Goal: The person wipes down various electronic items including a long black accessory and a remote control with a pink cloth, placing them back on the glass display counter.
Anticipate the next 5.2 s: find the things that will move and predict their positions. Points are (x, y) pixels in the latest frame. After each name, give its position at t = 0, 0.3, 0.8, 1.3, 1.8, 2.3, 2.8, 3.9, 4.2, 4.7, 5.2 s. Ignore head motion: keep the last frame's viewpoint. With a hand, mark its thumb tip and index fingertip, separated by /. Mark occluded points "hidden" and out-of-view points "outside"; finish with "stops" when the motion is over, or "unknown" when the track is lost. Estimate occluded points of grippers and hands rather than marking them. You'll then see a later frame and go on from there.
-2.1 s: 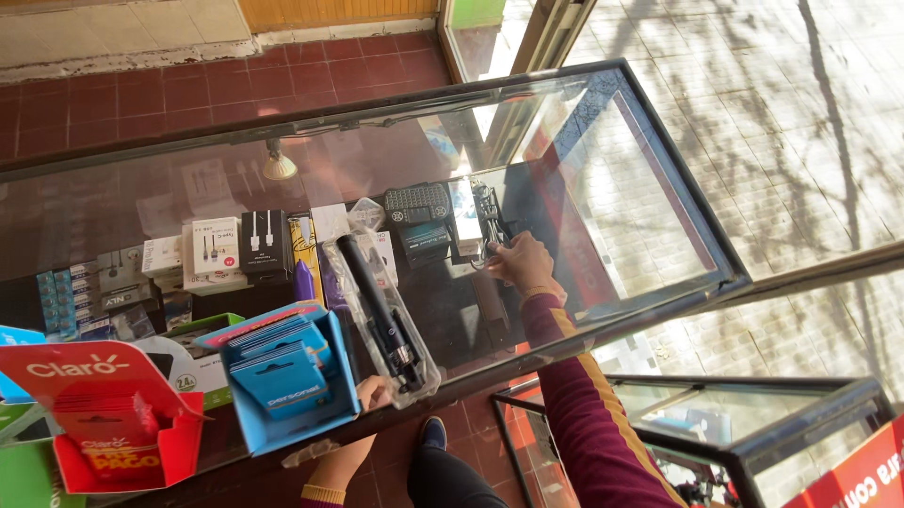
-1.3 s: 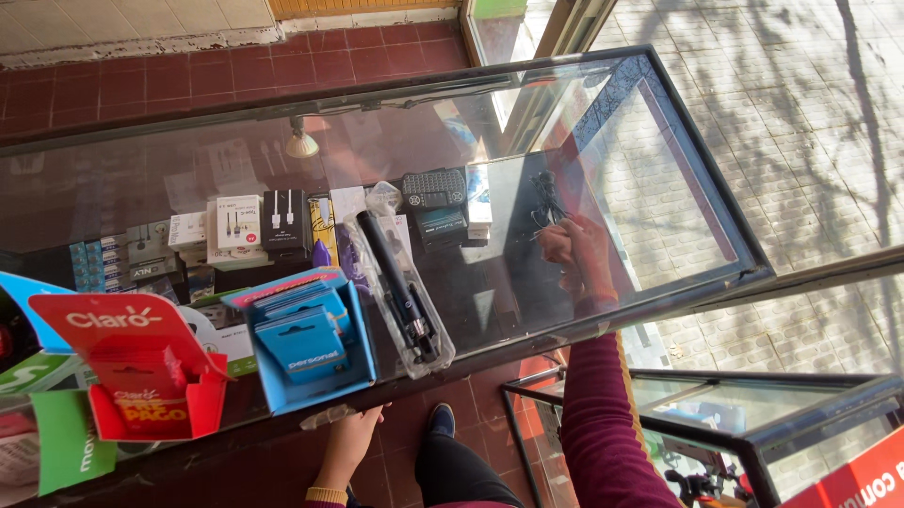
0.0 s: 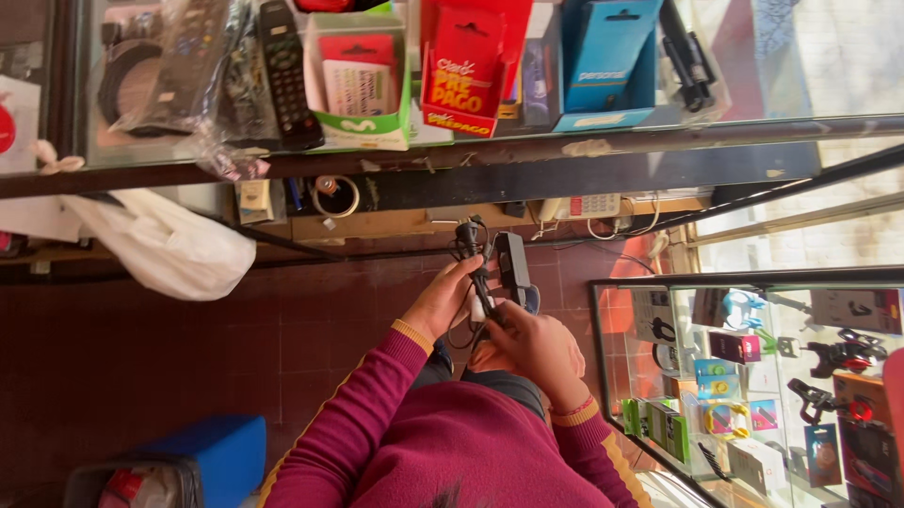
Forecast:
black power adapter with bundled cable: (490, 275) (452, 274) (437, 277) (422, 276) (418, 272) (421, 276) (433, 296) (405, 273) (410, 270) (403, 263) (407, 258)
pink cloth: (492, 356) (496, 348) (465, 300) (482, 300) (433, 275) (438, 235) (479, 227) (484, 295) (475, 288) (422, 289) (413, 294)
left hand: (486, 254)/(497, 251) (450, 286)/(452, 253) (429, 302)/(435, 259) (414, 293)/(420, 251) (422, 287)/(417, 244) (436, 296)/(434, 247) (429, 315)/(435, 276) (398, 282)/(386, 241) (403, 281)/(387, 242) (410, 259)/(380, 254) (419, 261)/(405, 257)
right hand: (487, 323)/(502, 321) (487, 324)/(485, 303) (479, 309)/(472, 294) (494, 293)/(477, 282) (451, 297)/(435, 272) (458, 253)/(434, 220) (487, 240)/(464, 228) (492, 302)/(480, 299) (481, 279)/(482, 264) (435, 305)/(410, 301) (417, 310)/(401, 317)

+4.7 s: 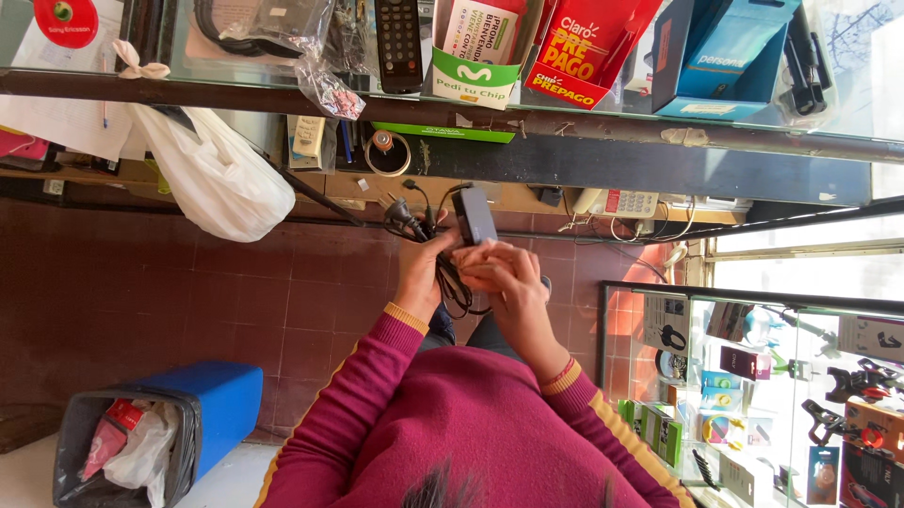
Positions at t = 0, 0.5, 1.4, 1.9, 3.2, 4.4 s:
black power adapter with bundled cable: (455, 233) (457, 229) (459, 233) (449, 254) (450, 267) (448, 233)
pink cloth: (477, 261) (471, 264) (488, 253) (492, 206) (502, 208) (458, 274)
left hand: (463, 230)/(433, 221) (469, 234)/(453, 228) (459, 225)/(458, 206) (417, 223)/(471, 224) (424, 226)/(483, 260) (432, 204)/(468, 214)
right hand: (487, 279)/(465, 271) (473, 281)/(457, 285) (471, 263)/(491, 231) (494, 229)/(505, 212) (513, 227)/(496, 228) (468, 287)/(456, 290)

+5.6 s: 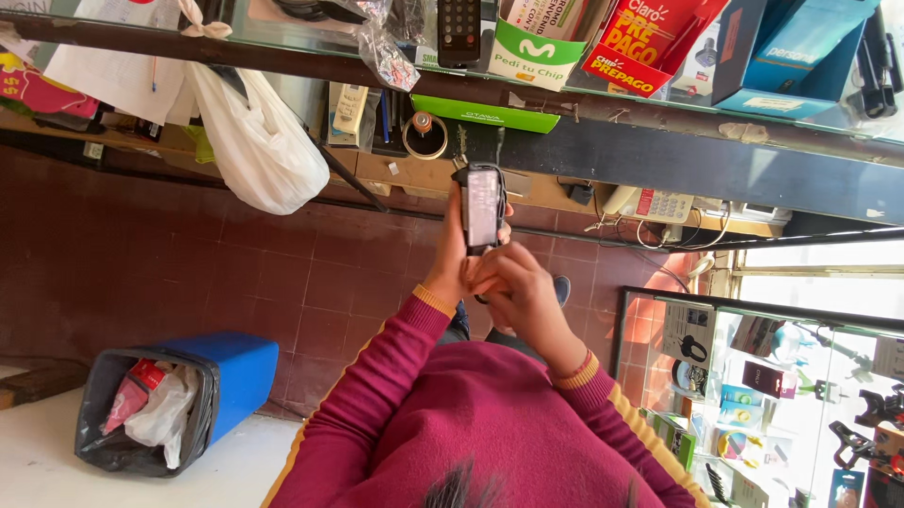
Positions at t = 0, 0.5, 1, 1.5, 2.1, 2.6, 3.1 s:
black power adapter with bundled cable: (482, 212) (483, 209) (495, 224) (494, 217) (503, 231) (835, 201) outside
pink cloth: (480, 272) (483, 265) (524, 254) (488, 272) (563, 273) (681, 347) outside
left hand: (449, 181)/(505, 199) (459, 183)/(506, 201) (470, 188)/(513, 202) (466, 184)/(514, 199) (485, 187)/(528, 221) (835, 264)/(859, 154) outside
right hand: (492, 291)/(477, 281) (492, 283)/(480, 279) (532, 272)/(520, 270) (504, 286)/(492, 281) (564, 284)/(555, 278) (715, 312)/(708, 299) outside

